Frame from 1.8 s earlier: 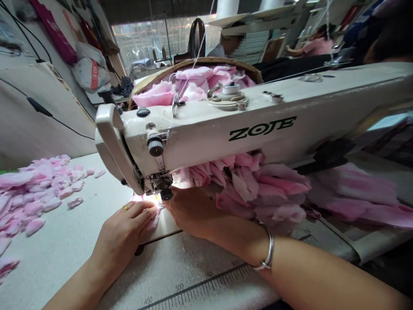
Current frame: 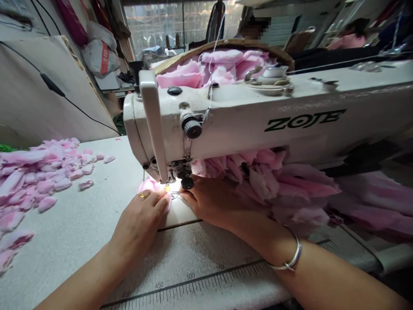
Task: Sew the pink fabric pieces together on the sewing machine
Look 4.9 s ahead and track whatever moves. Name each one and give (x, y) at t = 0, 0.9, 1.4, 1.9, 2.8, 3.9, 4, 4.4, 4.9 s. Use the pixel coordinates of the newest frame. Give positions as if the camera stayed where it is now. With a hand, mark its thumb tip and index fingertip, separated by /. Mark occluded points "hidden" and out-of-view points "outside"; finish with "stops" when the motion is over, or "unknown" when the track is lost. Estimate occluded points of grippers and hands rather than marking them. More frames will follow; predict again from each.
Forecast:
left hand: (165, 207)/(170, 201) (165, 197)/(164, 198) (167, 207)/(172, 200) (165, 206)/(175, 197) (154, 193)/(159, 192) (162, 201)/(165, 199) (162, 200)/(167, 197) (166, 202)/(167, 198) (166, 205)/(172, 199)
right hand: (184, 191)/(187, 193) (193, 196)/(185, 199) (192, 195)/(190, 196) (190, 191)/(189, 196) (192, 191)/(181, 191) (181, 199)/(182, 201) (181, 199)/(181, 201) (184, 199)/(183, 202) (187, 193)/(188, 197)

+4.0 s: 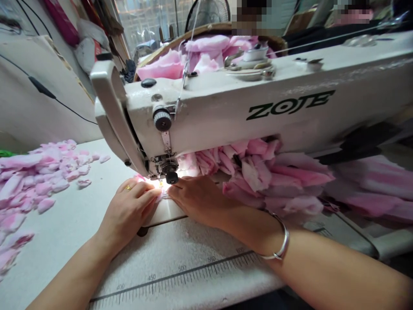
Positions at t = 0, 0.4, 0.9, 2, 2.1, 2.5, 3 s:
larger pink fabric piece: (150, 186) (149, 184) (147, 182) stops
left hand: (155, 196)/(160, 193) (159, 198)/(161, 194) (159, 201)/(165, 194) (159, 199)/(167, 192) (156, 197)/(163, 193) (146, 193)/(151, 188) (153, 202)/(157, 204)
right hand: (174, 194)/(175, 196) (176, 194)/(176, 197) (180, 188)/(181, 192) (177, 184)/(180, 187) (178, 185)/(181, 186) (178, 190)/(181, 189) (167, 203)/(157, 198)

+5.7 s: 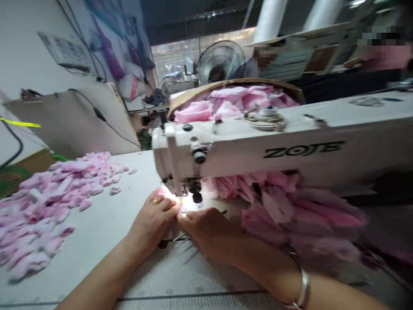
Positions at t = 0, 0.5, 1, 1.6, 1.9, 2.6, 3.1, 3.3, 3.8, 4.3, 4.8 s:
small pink fabric petal: (115, 190) (115, 190) (121, 192) (169, 213) (172, 215) (178, 211) stops
left hand: (179, 216)/(185, 207) (111, 188)/(125, 182) (123, 190)/(123, 193) (166, 219)/(168, 212) (173, 220)/(176, 208) (171, 209)/(175, 207) (174, 207)/(175, 208) (175, 208)/(175, 211) (172, 207)/(171, 208) (168, 208)/(173, 207) (178, 218)/(183, 210)

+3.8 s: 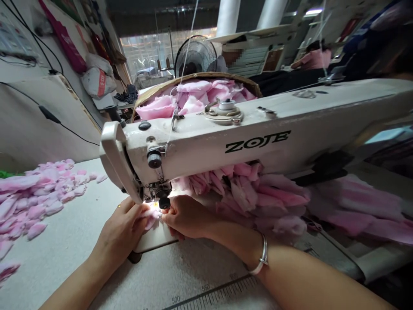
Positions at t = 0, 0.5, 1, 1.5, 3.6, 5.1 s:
left hand: (145, 213)/(146, 215) (142, 215)/(147, 213) (153, 224)/(158, 214) (149, 225)/(158, 214) (150, 211)/(146, 213) (150, 224)/(160, 212)
right hand: (167, 220)/(175, 231) (165, 216)/(171, 228) (164, 216)/(170, 229) (168, 216)/(171, 228) (176, 217)/(170, 221) (178, 207)/(174, 213)

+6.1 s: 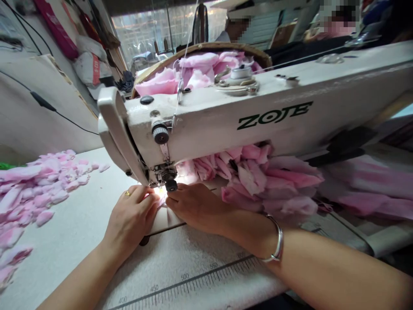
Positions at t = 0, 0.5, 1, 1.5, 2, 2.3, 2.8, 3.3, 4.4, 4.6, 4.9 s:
larger pink fabric piece: (154, 194) (146, 190) (151, 192) (146, 190) (153, 195) (152, 195) (145, 189) (155, 196) (149, 191) stops
left hand: (158, 201)/(158, 200) (158, 211)/(166, 200) (155, 199)/(155, 200) (157, 207)/(159, 209) (152, 198)/(153, 198) (154, 202)/(157, 200) (158, 205)/(163, 202) (153, 203)/(155, 200) (157, 209)/(166, 207) stops
right hand: (175, 203)/(174, 208) (175, 205)/(172, 208) (176, 199)/(172, 202) (176, 205)/(174, 210) (180, 198)/(176, 204) (172, 204)/(172, 207) (176, 206)/(174, 210) (176, 202)/(176, 204) (181, 199)/(182, 203) (181, 200)/(180, 205) (189, 199)/(182, 206)

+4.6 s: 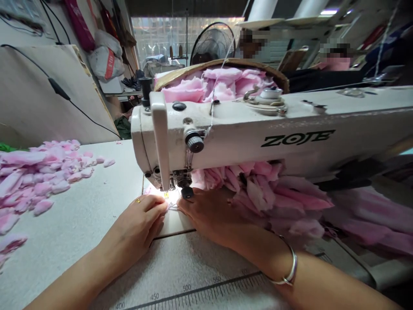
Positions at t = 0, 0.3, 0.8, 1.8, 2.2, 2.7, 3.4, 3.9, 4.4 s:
left hand: (163, 216)/(173, 211) (164, 216)/(171, 213) (165, 212)/(171, 205) (150, 204)/(156, 203) (158, 223)/(168, 223) (154, 203)/(160, 199) (160, 214)/(170, 205) stops
right hand: (187, 206)/(185, 211) (195, 206)/(187, 212) (191, 198)/(185, 205) (183, 203)/(184, 205) (174, 204)/(172, 206) (190, 203)/(187, 205) (190, 205)/(183, 210) (190, 201)/(185, 207) (190, 202)/(186, 207)

